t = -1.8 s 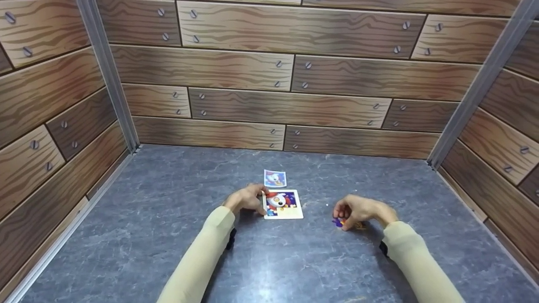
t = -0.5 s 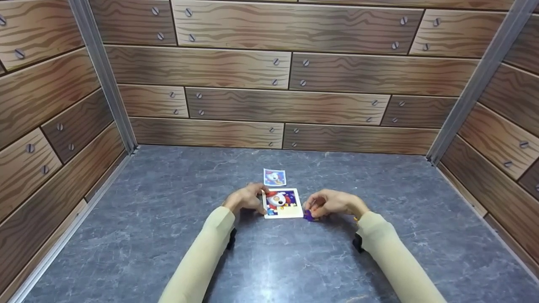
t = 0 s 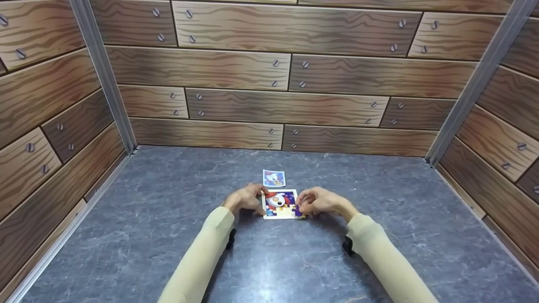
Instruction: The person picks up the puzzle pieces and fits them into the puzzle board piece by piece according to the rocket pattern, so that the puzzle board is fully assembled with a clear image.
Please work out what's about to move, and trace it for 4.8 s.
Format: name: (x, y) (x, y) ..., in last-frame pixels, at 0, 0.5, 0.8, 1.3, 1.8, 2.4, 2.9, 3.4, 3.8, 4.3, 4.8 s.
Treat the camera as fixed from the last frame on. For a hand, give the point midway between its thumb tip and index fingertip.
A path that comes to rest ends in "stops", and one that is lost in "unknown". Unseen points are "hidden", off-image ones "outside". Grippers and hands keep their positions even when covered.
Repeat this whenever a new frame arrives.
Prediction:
purple puzzle piece: (299, 211) (286, 210) (282, 210) stops
right hand: (305, 212) (294, 210) (290, 210) (288, 211) (287, 212) (290, 210) (303, 211) (328, 213) (343, 214) (358, 218) (361, 224)

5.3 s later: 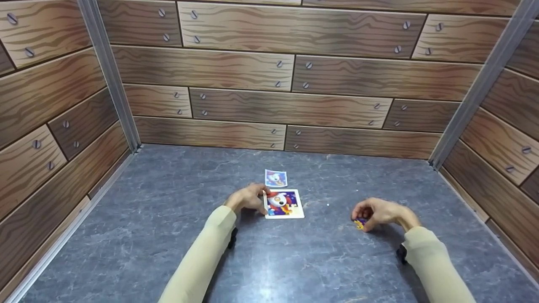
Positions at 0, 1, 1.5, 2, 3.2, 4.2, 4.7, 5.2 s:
yellow and purple puzzle piece: (360, 222) (360, 221) (350, 218) (337, 215) (297, 211) stops
right hand: (364, 227) (363, 227) (353, 221) (339, 215) (305, 210) stops

